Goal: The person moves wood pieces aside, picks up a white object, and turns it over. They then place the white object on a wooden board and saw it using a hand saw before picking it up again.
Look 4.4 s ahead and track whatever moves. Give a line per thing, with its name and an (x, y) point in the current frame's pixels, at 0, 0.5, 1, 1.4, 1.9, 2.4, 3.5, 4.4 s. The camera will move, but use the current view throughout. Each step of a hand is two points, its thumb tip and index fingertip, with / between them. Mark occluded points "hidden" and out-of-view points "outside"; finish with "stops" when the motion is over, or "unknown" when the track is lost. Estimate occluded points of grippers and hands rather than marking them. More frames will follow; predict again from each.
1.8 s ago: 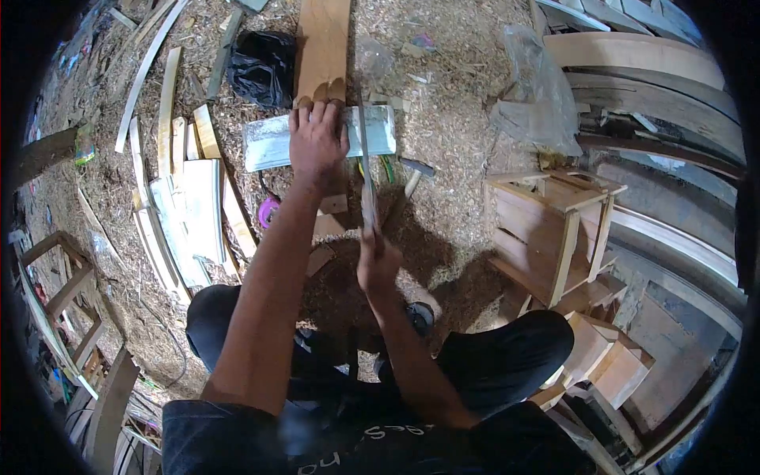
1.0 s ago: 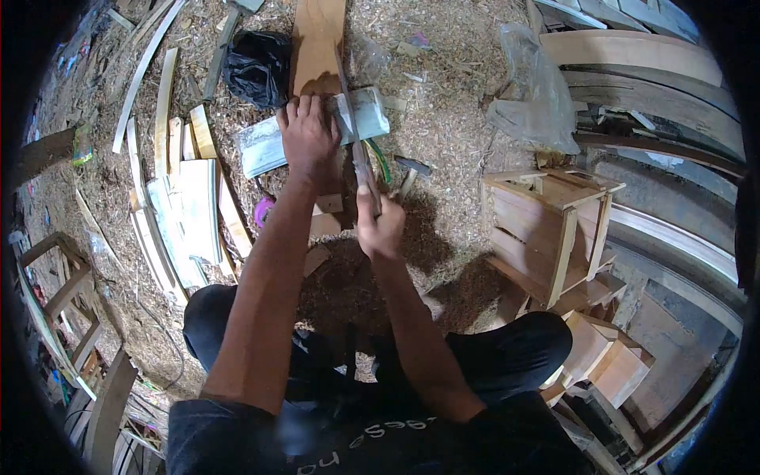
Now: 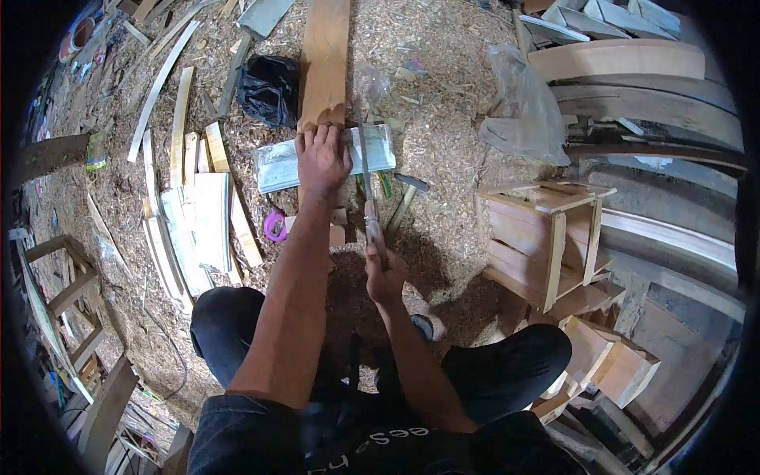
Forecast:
hand saw with wooden handle: (369, 198) (373, 177) (367, 187) (366, 212) (365, 216) (367, 160) (369, 191) (367, 165)
left hand: (341, 150)/(333, 126) (350, 141)/(350, 121) (341, 154)/(337, 129) (343, 149)/(338, 127) (342, 152)/(337, 131) (342, 154)/(337, 130) (342, 150)/(337, 124) (338, 149)/(329, 122)
right hand: (370, 248)/(368, 266) (371, 235)/(364, 247) (361, 243)/(356, 259) (363, 264)/(361, 283) (362, 272)/(365, 291) (365, 210)/(363, 230) (372, 245)/(363, 258) (371, 217)/(372, 231)

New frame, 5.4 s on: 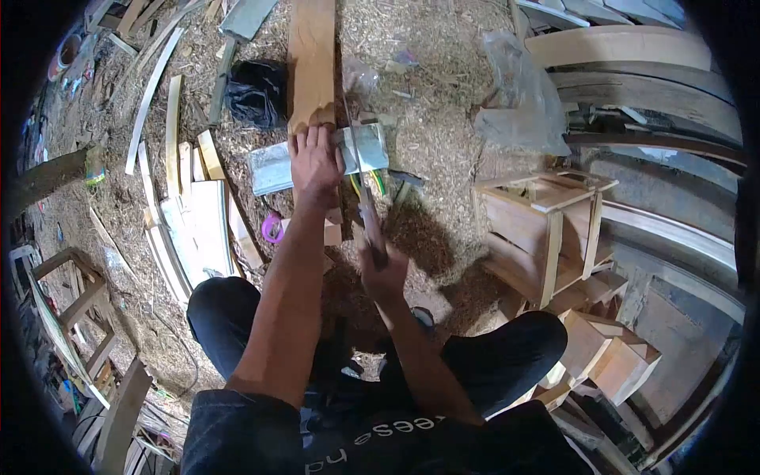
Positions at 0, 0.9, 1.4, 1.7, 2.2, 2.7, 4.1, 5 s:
hand saw with wooden handle: (362, 188) (365, 162) (359, 191) (365, 170) (355, 160) (364, 208) (363, 197) (359, 158)
left hand: (334, 147)/(323, 124) (342, 160)/(334, 139) (334, 160)/(329, 136) (338, 163)/(333, 139) (334, 158)/(327, 133) (333, 156)/(325, 132) (331, 150)/(317, 128) (335, 149)/(326, 126)
right hand: (361, 238)/(364, 236) (356, 219)/(355, 220) (364, 244)/(358, 258) (372, 226)/(366, 233) (363, 215)/(359, 236) (374, 257)/(366, 262) (368, 256)/(365, 271) (368, 205)/(362, 228)

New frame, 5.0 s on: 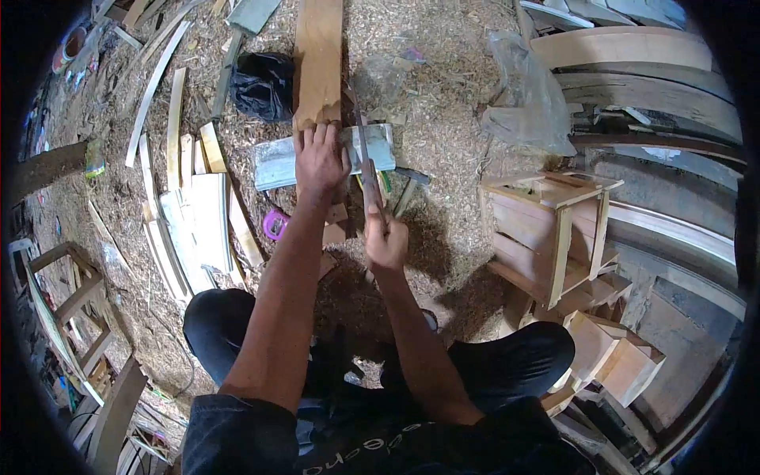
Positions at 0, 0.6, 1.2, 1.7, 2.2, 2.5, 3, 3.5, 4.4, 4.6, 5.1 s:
white painted wood board: (324, 156) (323, 155) (323, 154) (323, 154) (323, 154) (322, 154) (323, 155) (326, 157) (293, 172) (257, 163) (198, 179)
hand saw with wooden handle: (366, 157) (370, 171) (370, 183) (366, 158) (374, 191) (373, 192) (366, 146) (372, 159) (324, 179) (278, 175) (175, 191)
left hand: (341, 148)/(332, 124) (340, 149)/(332, 125) (340, 148)/(331, 123) (342, 150)/(333, 126) (341, 150)/(332, 123) (342, 148)/(332, 122) (339, 151)/(330, 129) (348, 154)/(342, 128) (299, 136)/(291, 144) (252, 117)/(255, 131) (168, 160)/(181, 167)
right hand: (374, 205)/(367, 228) (380, 221)/(374, 213) (379, 229)/(369, 230) (374, 206)/(366, 212) (379, 241)/(373, 242) (378, 230)/(370, 239) (376, 192)/(370, 220) (375, 210)/(370, 230) (339, 253)/(347, 260) (308, 256)/(321, 261) (229, 264)/(262, 274)

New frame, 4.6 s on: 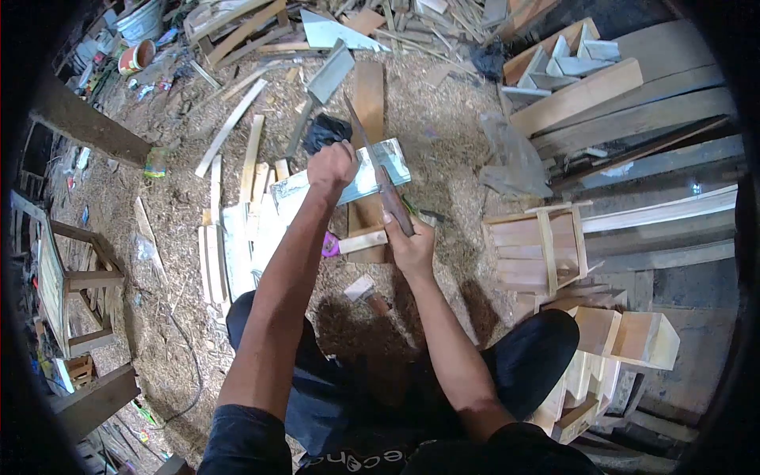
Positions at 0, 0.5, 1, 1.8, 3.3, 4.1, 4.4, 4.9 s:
white painted wood board: (341, 177) (308, 169) (328, 188) (399, 166) (402, 119) (377, 202) stops
hand saw with wooden handle: (376, 164) (330, 146) (348, 37) (428, 77) (452, 89) (445, 187) (432, 197) (417, 212)
left hand: (348, 143)/(340, 158) (296, 147)/(291, 162) (317, 162)/(312, 175) (375, 122)/(389, 133) (368, 136)/(379, 130) (380, 183)/(371, 182) (385, 197)/(374, 177) (393, 216)/(380, 178)
right hand: (387, 214)/(390, 227) (350, 193)/(360, 214) (365, 119)/(389, 141) (419, 118)/(420, 129) (429, 127)/(434, 128) (433, 217)/(434, 221) (423, 233)/(421, 240) (418, 245)/(408, 263)

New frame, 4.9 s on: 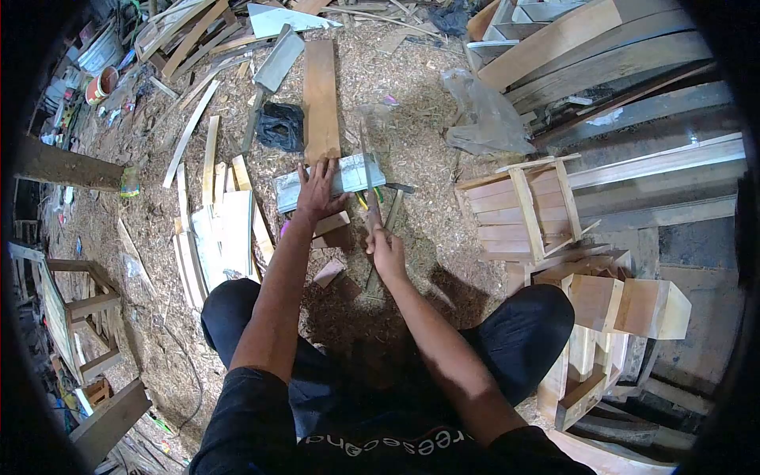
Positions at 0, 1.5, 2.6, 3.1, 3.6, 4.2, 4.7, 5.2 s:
hand saw with wooden handle: (370, 188) (362, 183) (367, 198) (362, 177) (367, 197) (367, 204) (365, 195) (367, 190)
left hand: (352, 195)/(332, 157) (341, 174)/(332, 158) stops
right hand: (376, 223)/(370, 243) (364, 217)/(364, 238) (371, 241)/(370, 253) (364, 208)/(366, 233) (369, 231)/(375, 250) (373, 240)/(372, 261) (371, 232)/(369, 251) (368, 224)/(364, 235)

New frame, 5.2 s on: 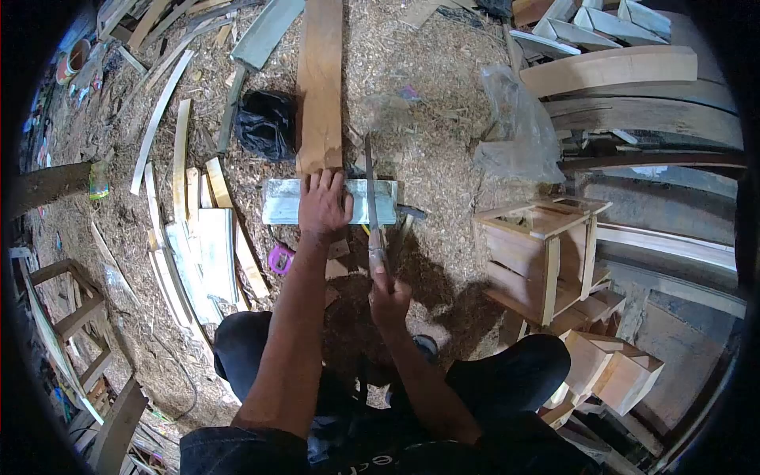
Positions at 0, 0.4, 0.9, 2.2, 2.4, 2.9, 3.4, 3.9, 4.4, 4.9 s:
hand saw with wooden handle: (373, 220) (369, 216) (370, 229) (374, 231) (369, 227) (371, 217) (370, 203) (375, 252) (370, 201) (380, 222)
left hand: (346, 196)/(338, 174) (346, 188)/(338, 166) (345, 195)/(334, 175) (344, 192)/(335, 174) (342, 189)/(335, 177) (344, 191)/(335, 176) (343, 191)/(339, 170) (344, 190)/(338, 168) (344, 191)/(339, 171) (352, 207)/(353, 187)
right hand: (373, 269)/(365, 272) (372, 264)/(370, 283) (374, 272)/(370, 291) (376, 275)/(377, 294) (375, 270)/(374, 288) (376, 260)/(375, 285) (372, 249)/(373, 264) (380, 299)/(374, 294) (373, 246)/(369, 263) (375, 261)/(366, 275)

